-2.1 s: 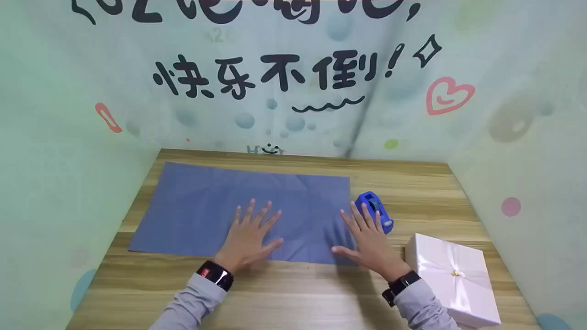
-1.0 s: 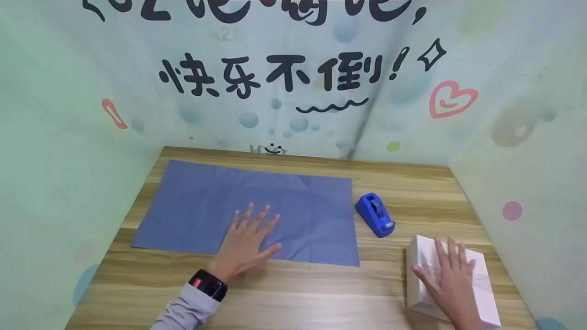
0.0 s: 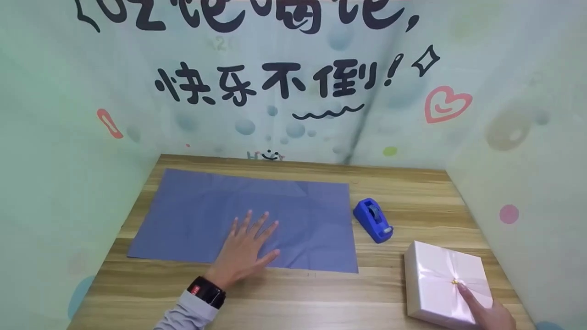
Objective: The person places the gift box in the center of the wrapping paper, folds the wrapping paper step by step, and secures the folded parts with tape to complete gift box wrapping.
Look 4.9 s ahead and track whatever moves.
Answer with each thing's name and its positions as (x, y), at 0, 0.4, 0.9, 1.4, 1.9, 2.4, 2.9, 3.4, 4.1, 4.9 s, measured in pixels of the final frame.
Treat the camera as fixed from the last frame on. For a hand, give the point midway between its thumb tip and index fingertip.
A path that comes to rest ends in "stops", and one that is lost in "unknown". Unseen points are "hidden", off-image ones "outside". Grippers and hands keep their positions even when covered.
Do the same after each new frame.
pale pink gift box with ribbon: (449, 285) (449, 284) (452, 287) (447, 281) (404, 264) (354, 255) (342, 253) (308, 234) (268, 210) (256, 207)
right hand: (473, 287) (476, 291) (470, 298) (475, 288) (425, 261) (376, 251) (362, 251) (368, 237) (378, 255) (380, 262)

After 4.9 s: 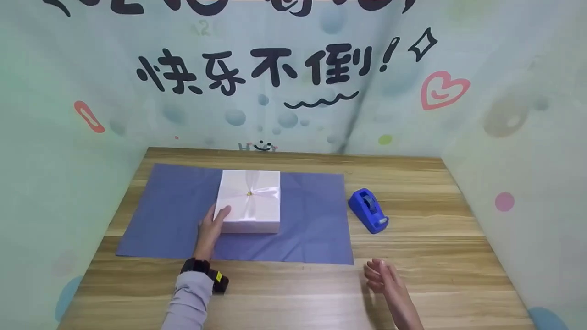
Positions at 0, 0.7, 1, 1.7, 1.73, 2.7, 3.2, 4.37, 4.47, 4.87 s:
pale pink gift box with ribbon: (249, 201) (248, 201) (248, 201) (254, 206) (255, 207) (305, 234) (309, 236) (303, 231) stops
blue wrapping paper sheet: (242, 214) (242, 214) (242, 215) (248, 217) (249, 218) (298, 248) (299, 250) (298, 246) (298, 247) (290, 246)
left hand: (220, 198) (196, 200) (179, 212) (199, 244) (200, 245) (250, 265) (276, 239) (323, 284) (330, 290) (346, 294)
right hand: (376, 253) (363, 240) (344, 240) (351, 244) (352, 245) (411, 288) (413, 265) (400, 233) (400, 233) (380, 228)

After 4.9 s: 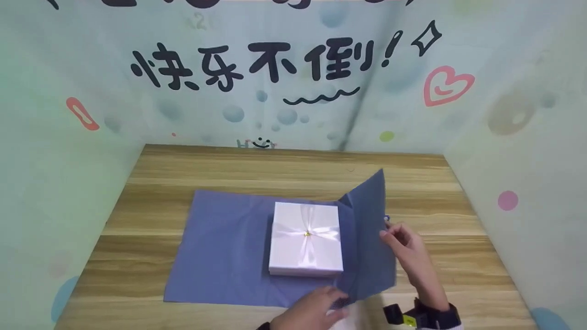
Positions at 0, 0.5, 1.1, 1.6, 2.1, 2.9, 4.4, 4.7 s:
blue wrapping paper sheet: (289, 247) (266, 249) (265, 248) (264, 247) (263, 248) (263, 247) (298, 241) (302, 240)
left hand: (346, 295) (306, 223) (283, 245) (280, 229) (278, 229) (186, 258) (270, 232) (305, 239)
right hand: (381, 228) (308, 225) (329, 232) (315, 240) (293, 248) (295, 243) (295, 244) (304, 237)

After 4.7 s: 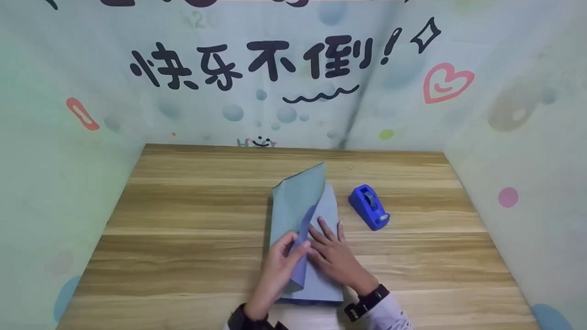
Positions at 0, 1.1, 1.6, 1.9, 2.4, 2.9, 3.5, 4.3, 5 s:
small piece of clear tape: hidden hidden hidden hidden hidden hidden (388, 223) (387, 224) (339, 227)
left hand: (305, 237) (327, 257) (320, 232) (322, 235) (315, 238) (315, 236) (315, 235) (322, 240) (323, 242)
right hand: (304, 235) (335, 233) (335, 230) (364, 211) (379, 209) (380, 201) (392, 208) (388, 215) (341, 207)

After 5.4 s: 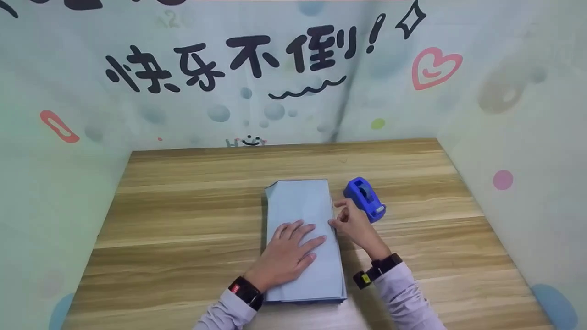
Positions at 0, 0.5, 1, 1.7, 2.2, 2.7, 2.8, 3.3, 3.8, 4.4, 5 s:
blue wrapping paper sheet: (303, 239) (303, 240) (302, 240) (302, 233) (305, 216) stops
left hand: (318, 239) (317, 239) (300, 246) unknown
right hand: (331, 207) (330, 217) (331, 219) (321, 233) (325, 220) (326, 217) (327, 217) (339, 239) (339, 240) stops

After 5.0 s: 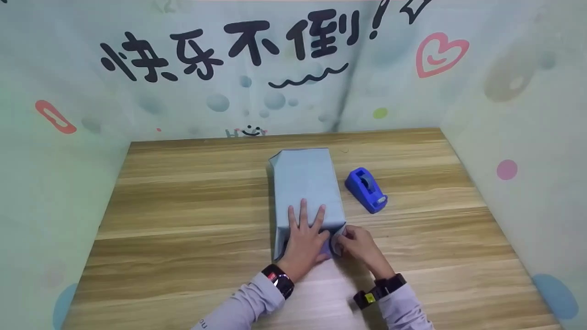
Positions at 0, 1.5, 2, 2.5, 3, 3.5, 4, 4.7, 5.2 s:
left hand: (326, 239) (319, 238) (326, 231) (323, 224) (320, 203) (319, 205) (316, 205) (281, 214) (281, 230)

